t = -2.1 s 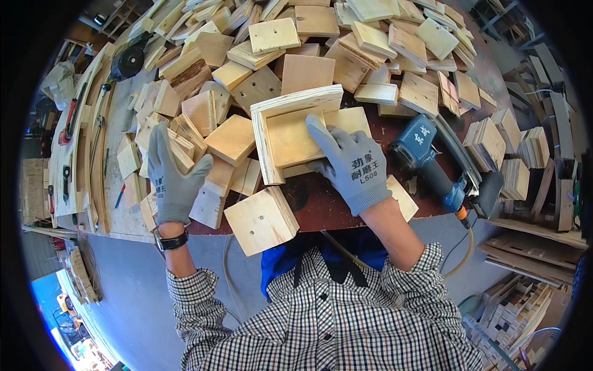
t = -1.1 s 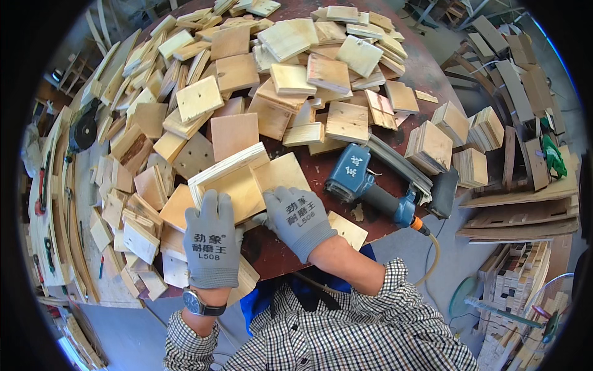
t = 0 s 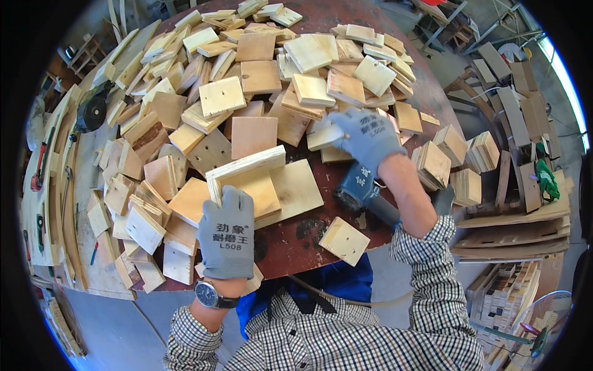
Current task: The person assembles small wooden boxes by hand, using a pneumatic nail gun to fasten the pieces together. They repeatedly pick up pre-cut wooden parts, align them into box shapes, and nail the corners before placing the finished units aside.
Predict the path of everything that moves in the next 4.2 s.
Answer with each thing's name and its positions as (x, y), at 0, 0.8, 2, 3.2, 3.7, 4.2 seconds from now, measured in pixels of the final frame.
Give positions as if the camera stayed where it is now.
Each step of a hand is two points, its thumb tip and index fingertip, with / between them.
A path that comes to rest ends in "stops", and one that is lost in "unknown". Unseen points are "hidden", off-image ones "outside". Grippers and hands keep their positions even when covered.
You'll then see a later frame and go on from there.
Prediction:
pale plywood square with dark holes: (360, 136) (360, 136) (373, 132) (256, 194) (258, 195) (251, 194)
small cream plywood piece: (324, 138) (325, 137) (326, 118) stops
beige plywood square: (335, 154) hidden (359, 121) (372, 116) stops
left hand: (241, 228)/(236, 203) (239, 221)/(239, 203) (245, 225)/(240, 198) (257, 234)/(226, 193) (254, 231)/(241, 212) (243, 233)/(239, 199)
right hand: (337, 143)/(336, 119) (332, 162)/(334, 160) (374, 125)/(370, 103) (284, 221)/(276, 214) (281, 223)/(284, 178) (284, 216)/(267, 184)

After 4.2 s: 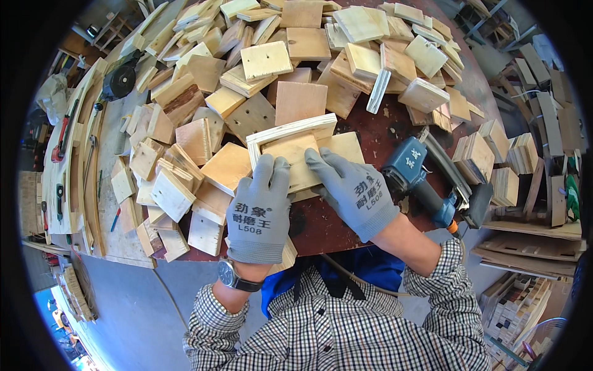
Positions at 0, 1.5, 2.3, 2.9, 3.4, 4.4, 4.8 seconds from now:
left hand: (279, 203)/(280, 166) (280, 198)/(288, 162) (289, 199)/(286, 161) (296, 202)/(259, 149) (290, 196)/(271, 160) (288, 195)/(284, 161) (293, 195)/(288, 158)
right hand: (325, 188)/(312, 153) (322, 186)/(327, 153) (315, 191)/(315, 154) (321, 190)/(315, 153) (321, 194)/(310, 155) (327, 111)/(332, 91) (320, 52)/(319, 34)

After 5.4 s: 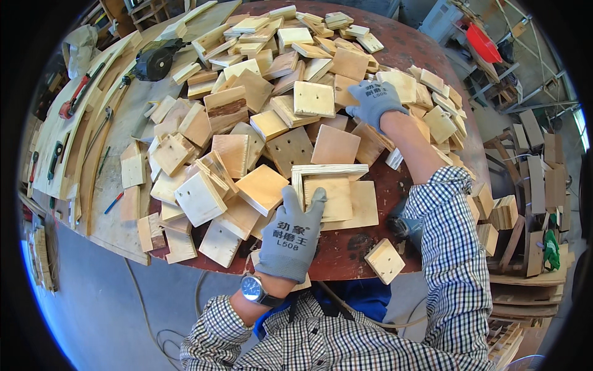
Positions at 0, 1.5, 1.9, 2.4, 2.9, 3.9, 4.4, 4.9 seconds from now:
pale plywood square with dark holes: (329, 198) hidden hidden hidden (331, 202) (331, 213) stops
orange-brown plywood square: (372, 113) (313, 197) (311, 196) (311, 197) (311, 200) (315, 214) stops
left hand: (311, 228)/(317, 193) (302, 226)/(300, 180) (308, 227)/(298, 182) (307, 226)/(299, 184) (314, 234)/(307, 192) (314, 242)/(306, 208) (314, 240)/(309, 208) (318, 243)/(308, 205)
right hand: (349, 108)/(355, 95) (318, 235)/(344, 203) (321, 234)/(338, 204) (325, 237)/(339, 205) (332, 239)/(352, 210) (324, 242)/(352, 200) (319, 248)/(351, 197) (325, 250)/(352, 197)

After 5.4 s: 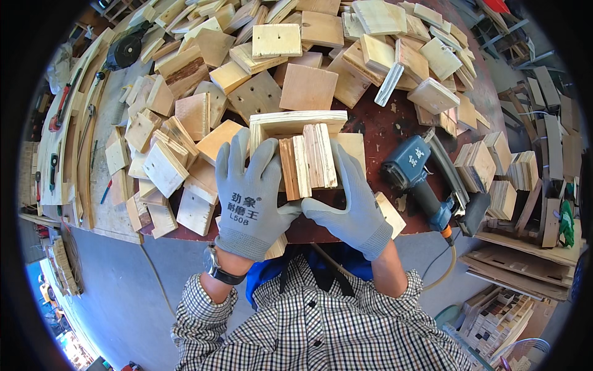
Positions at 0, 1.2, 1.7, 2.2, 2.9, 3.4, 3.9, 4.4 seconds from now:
thick pinkish plywood square: (313, 156) (313, 162) (315, 163) (313, 161) (372, 123) (288, 89) (248, 181) (237, 275)
left hand: (297, 202)/(277, 157) (294, 209)/(266, 144) (294, 203)/(271, 132) (294, 205)/(274, 131) (292, 219)/(257, 133) (290, 204)/(234, 123) (253, 219)/(232, 172) (240, 292)/(222, 249)
right hand: (302, 208)/(333, 145) (321, 193)/(305, 112) (319, 187)/(301, 114) (317, 189)/(295, 106) (389, 177)/(429, 25) (310, 133)/outside (278, 75)/(262, 41) (194, 169)/(164, 150)

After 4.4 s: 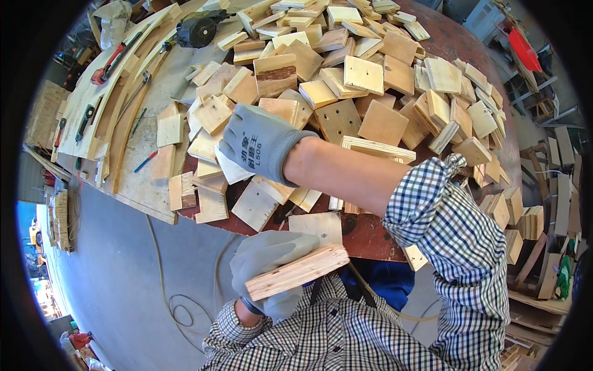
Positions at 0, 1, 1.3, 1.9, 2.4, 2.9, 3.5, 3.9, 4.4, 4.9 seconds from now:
smooth yellow plywood square: (390, 184) (390, 184) (371, 183) (362, 184) (369, 184) (369, 184) (369, 184) (369, 184) (369, 184) (362, 183)
pale plywood square with dark holes: (370, 188) (370, 188) (361, 186) (354, 186) (368, 185) (368, 185) (368, 185) (368, 185) (368, 185) (359, 183)
orange-brown plywood square: (352, 188) (352, 188) (344, 186) (338, 186) (344, 185) (352, 184) (352, 184) (352, 184) (347, 186) (294, 141)
thick pinkish plywood square: (297, 272) (300, 175) (314, 170) (300, 172) (341, 187) (433, 191) (405, 199) stops
whitish plywood square: (234, 163) (414, 188) (377, 184) (368, 185) (376, 185) (376, 185) (376, 185) (376, 185) (376, 185) (369, 185)
left hand: (298, 287)/(288, 245) (295, 202)/(289, 180) (310, 192)/(305, 178) (300, 196)/(296, 185) (322, 199)/(337, 165) (337, 200)/(339, 142) (328, 216)/(344, 145) (325, 216)/(347, 147) (324, 215)/(351, 149) (280, 183)/(240, 78)
right hand: (260, 168)/(234, 142) (409, 204)/(413, 190) (368, 205)/(384, 186) (359, 209)/(375, 186) (363, 215)/(402, 174) (447, 211)/(460, 188) (412, 211)/(426, 197) (407, 209)/(430, 188) (402, 205)/(420, 179) (347, 207)/(381, 172)

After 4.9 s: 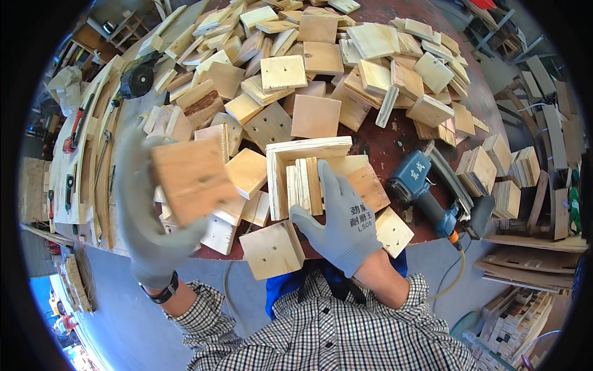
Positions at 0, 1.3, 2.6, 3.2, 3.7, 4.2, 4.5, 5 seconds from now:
smooth yellow plywood square: (303, 185) (320, 178) (300, 178) (304, 175) (304, 179) (302, 178) (306, 182) (301, 176)
orange-brown plywood square: (195, 179) (207, 160) stops
whitish plywood square: (314, 185) (333, 180) hidden hidden hidden hidden hidden hidden
left hand: (208, 215)/(147, 134) (302, 208)/(314, 175) (285, 202)/(273, 135) (281, 203)/(281, 138) (281, 213)/(276, 166) (284, 205)/(278, 161) (284, 204)/(278, 160) (292, 209)/(279, 157)
right hand: (297, 213)/(328, 166) (365, 196)/(375, 167) (322, 215)/(342, 186) (323, 199)/(331, 180) (325, 205)/(329, 156) (323, 204)/(317, 168) (325, 216)/(327, 177) (298, 223)/(322, 182)

